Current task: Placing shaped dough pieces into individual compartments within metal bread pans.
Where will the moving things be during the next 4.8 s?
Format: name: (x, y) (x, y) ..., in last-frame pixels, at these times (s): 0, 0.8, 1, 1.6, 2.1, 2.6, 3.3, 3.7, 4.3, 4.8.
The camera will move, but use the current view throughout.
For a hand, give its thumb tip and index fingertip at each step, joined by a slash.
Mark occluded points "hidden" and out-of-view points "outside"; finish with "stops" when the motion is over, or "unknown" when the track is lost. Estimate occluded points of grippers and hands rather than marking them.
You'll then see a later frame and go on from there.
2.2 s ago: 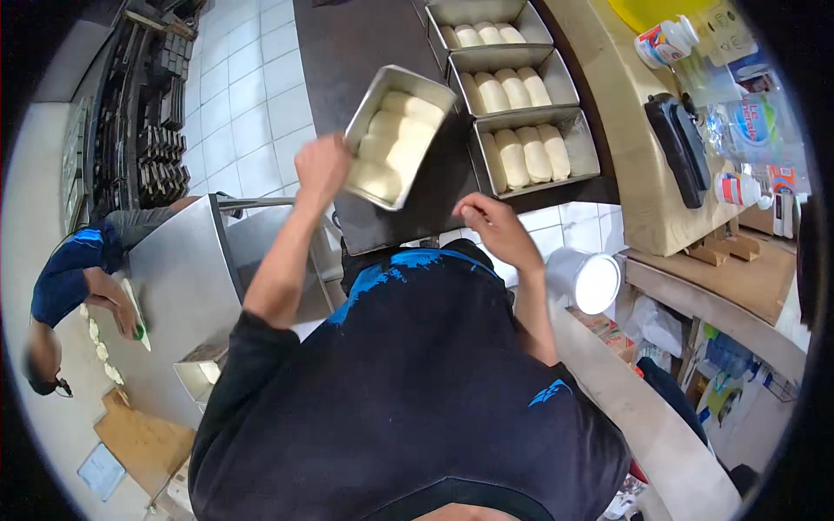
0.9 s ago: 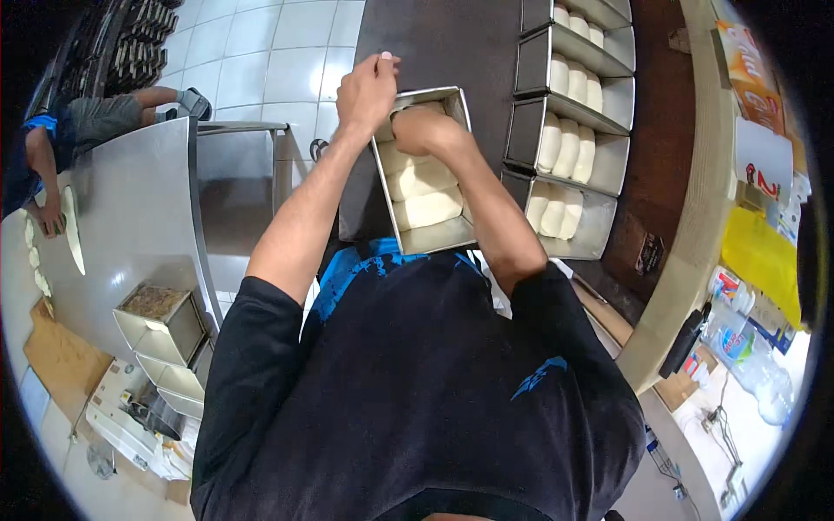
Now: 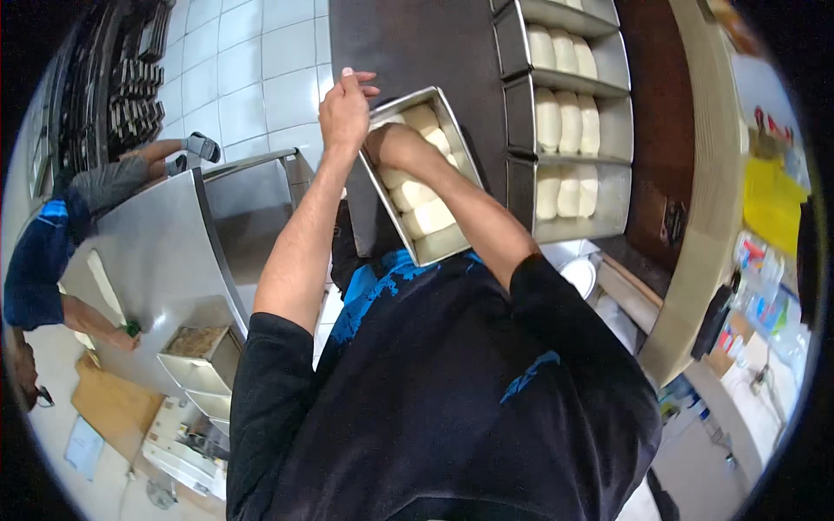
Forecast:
right hand: (398, 160)/(398, 160) (394, 139)/(399, 138) (398, 139)/(405, 139) (422, 135)/(423, 131) (395, 146)/(397, 141) (419, 138)/(428, 142) (414, 145)/(418, 145) (407, 142)/(406, 142) (420, 155)/(421, 154) (424, 177)/(428, 177)

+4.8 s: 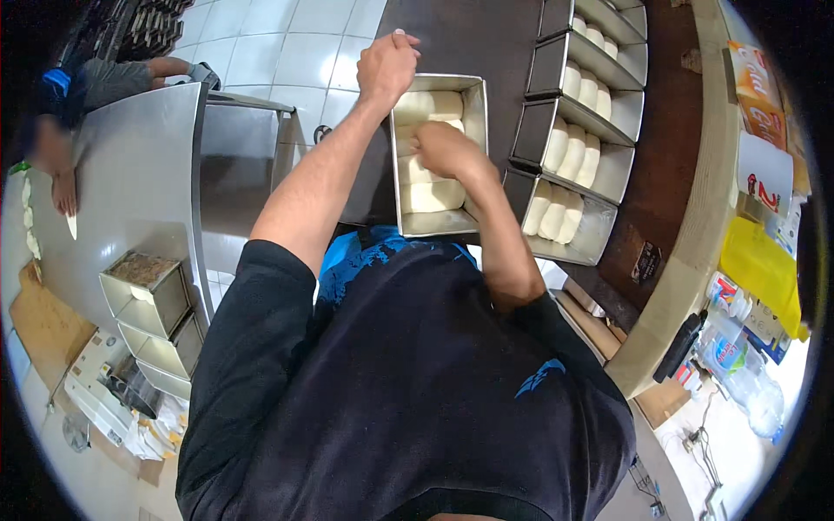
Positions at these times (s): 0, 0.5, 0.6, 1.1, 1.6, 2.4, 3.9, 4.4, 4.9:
metal bread pan with dough rolls: (439, 155) (433, 156) (429, 150) (428, 149) (436, 152) (433, 154) (424, 104) (425, 133) (424, 138)
left hand: (394, 34)/(412, 48) (391, 35)/(411, 50) (390, 36)/(409, 50) (386, 35)/(405, 48) (392, 36)/(411, 50) (394, 37)/(412, 49) (382, 91)/(359, 88) (382, 55)/(379, 47) (404, 40)/(413, 45)
right hand: (423, 157)/(425, 158) (403, 153)/(407, 155) (402, 151)/(406, 153) (411, 153)/(412, 152) (426, 153)/(429, 157) (413, 160)/(410, 162) (481, 229)/(471, 232) (413, 147)/(413, 148) (396, 165)/(396, 165)

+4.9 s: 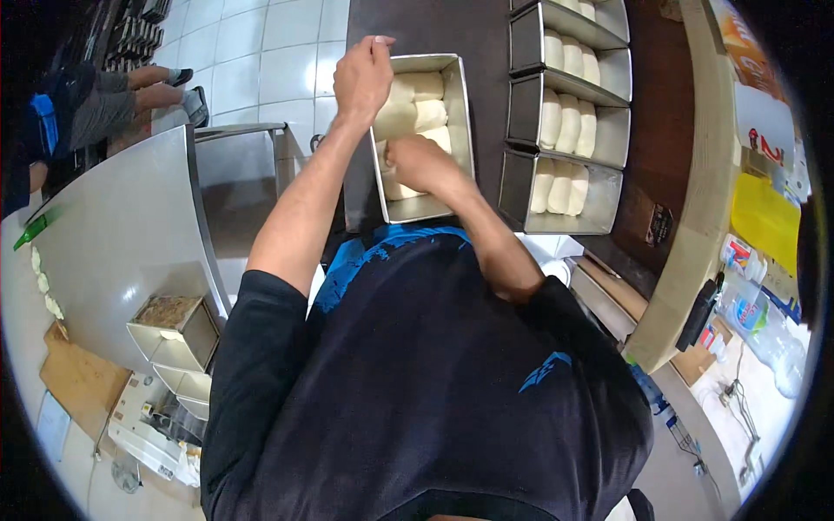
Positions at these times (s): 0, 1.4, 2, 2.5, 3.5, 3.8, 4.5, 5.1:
right hand: (399, 168)/(399, 168) (397, 133)/(398, 135) (395, 131)/(395, 131) (401, 125)/(402, 123) (374, 109)/(376, 110) (385, 100)/(390, 101) (393, 135)/(399, 134) (404, 132)/(408, 129)

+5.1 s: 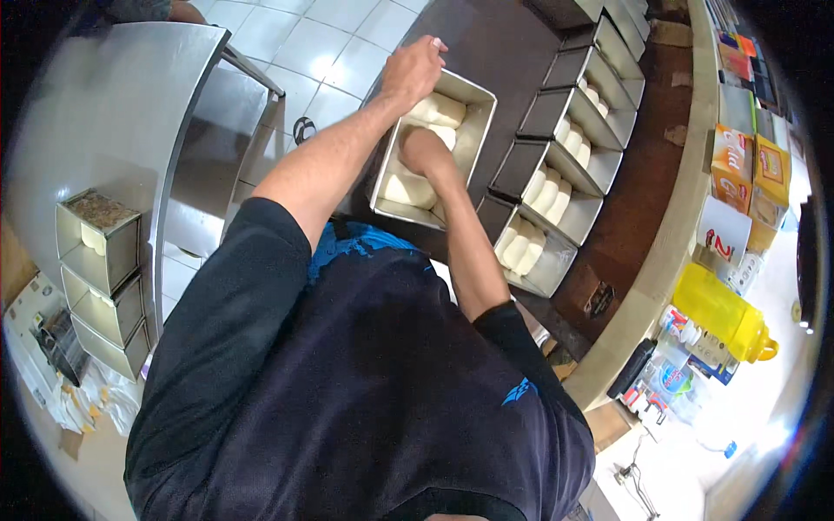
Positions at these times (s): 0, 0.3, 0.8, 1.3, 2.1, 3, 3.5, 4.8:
right hand: (410, 141)/(413, 141) (400, 143)/(399, 143) (410, 156)/(411, 158) (383, 167)/(384, 169) (392, 178)/(391, 188) (399, 168)/(398, 171) (416, 162)/(416, 165) (402, 179)/(400, 180)

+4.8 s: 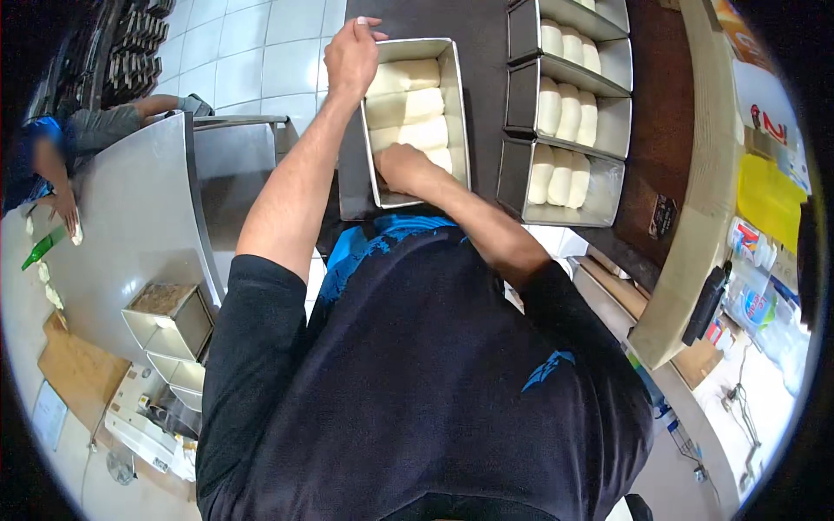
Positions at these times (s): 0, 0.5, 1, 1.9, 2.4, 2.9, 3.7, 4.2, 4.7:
metal bread pan with dough rolls: (416, 122) (416, 118) (418, 118) (439, 120) (438, 123) (426, 126) (422, 126) (423, 127) (427, 131)
left hand: (364, 26)/(382, 30) (361, 28)/(379, 32) (370, 22)/(380, 31) (456, 44)/(447, 33) (451, 36)/(442, 36) (447, 51)/(426, 50) (430, 22)/(420, 33) (421, 28)/(412, 38) (414, 39)/(406, 45)
right hand: (407, 161)/(409, 162) (399, 178)/(401, 173) (417, 171)/(418, 171) (481, 124)/(478, 124) (433, 167)/(438, 170) (408, 177)/(408, 178) (399, 173)/(397, 177) (409, 173)/(411, 175) (426, 173)/(429, 175)

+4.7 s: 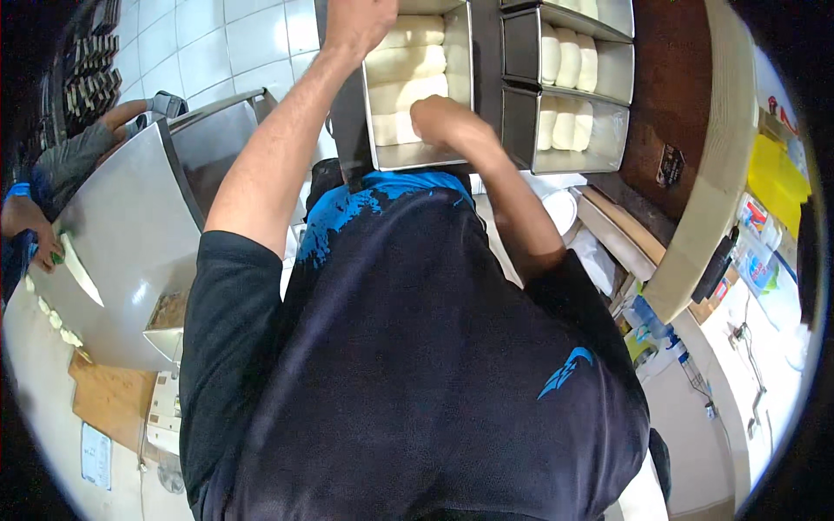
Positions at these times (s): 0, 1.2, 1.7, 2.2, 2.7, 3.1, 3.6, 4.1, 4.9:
metal bread pan with dough rolls: (417, 86) (414, 85) (407, 82) (400, 36) (411, 65) stops
left hand: outside/(380, 0) outside (462, 37)/(473, 19) (353, 22)/(329, 29) outside outside outside outside outside
right hand: (423, 131)/(426, 131) (394, 130)/(396, 127) (412, 127)/(412, 126) (502, 130)/(496, 127) (420, 40)/(418, 45) (381, 51)/(383, 55) (371, 53)/(373, 58) (387, 44)/(392, 48) (358, 55)/(366, 57)

